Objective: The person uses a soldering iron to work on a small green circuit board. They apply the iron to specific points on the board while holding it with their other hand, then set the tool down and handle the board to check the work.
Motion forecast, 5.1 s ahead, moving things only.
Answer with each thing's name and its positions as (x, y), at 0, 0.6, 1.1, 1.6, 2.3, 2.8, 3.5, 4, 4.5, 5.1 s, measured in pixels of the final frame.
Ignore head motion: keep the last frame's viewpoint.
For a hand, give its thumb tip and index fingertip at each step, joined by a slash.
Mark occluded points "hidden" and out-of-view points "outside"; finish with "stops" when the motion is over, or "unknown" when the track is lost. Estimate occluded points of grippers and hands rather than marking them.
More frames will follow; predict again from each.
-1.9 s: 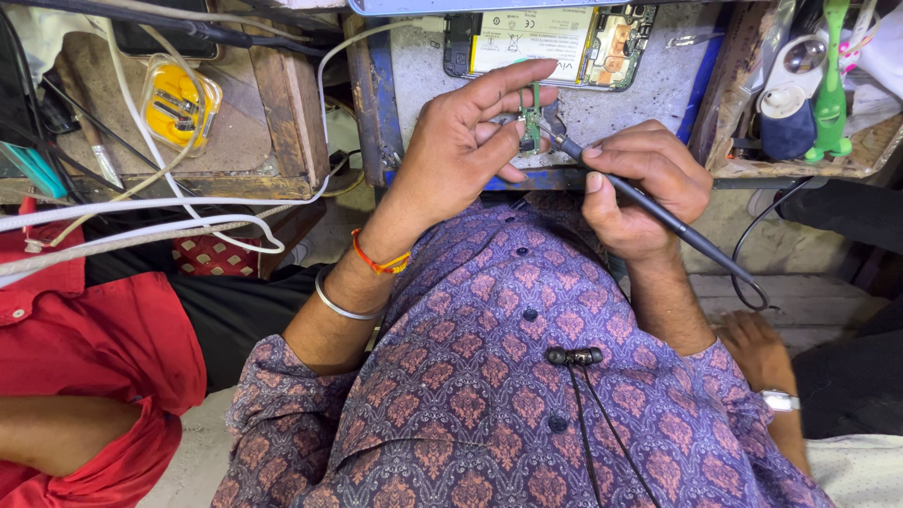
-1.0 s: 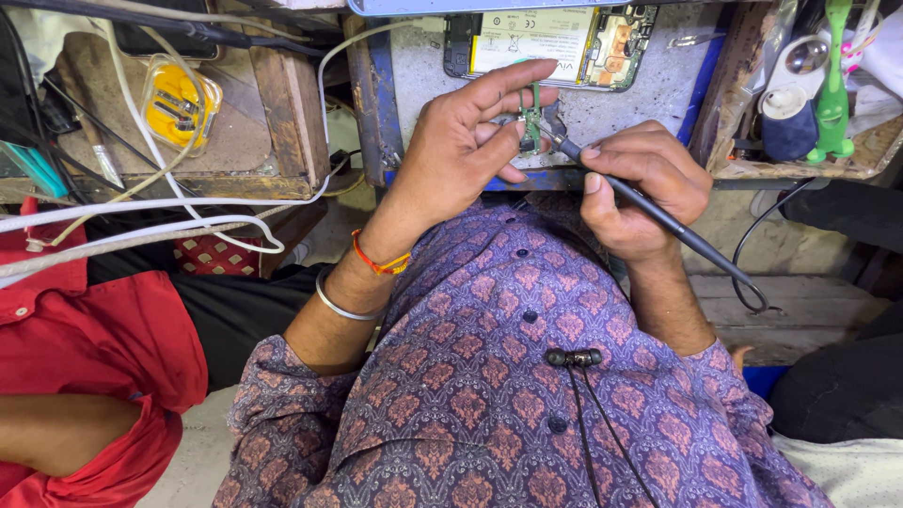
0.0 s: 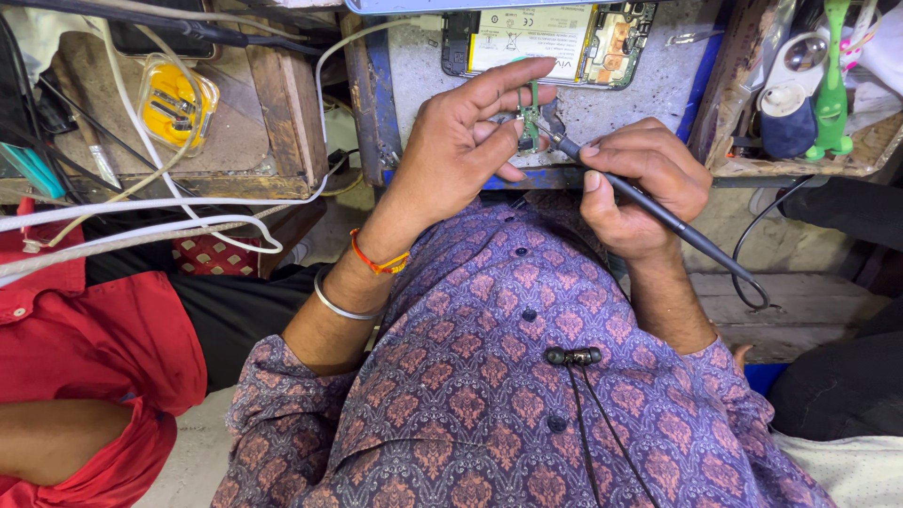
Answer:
right hand: (586, 167)/(597, 159) (614, 169)/(626, 159) (595, 169)/(607, 155) stops

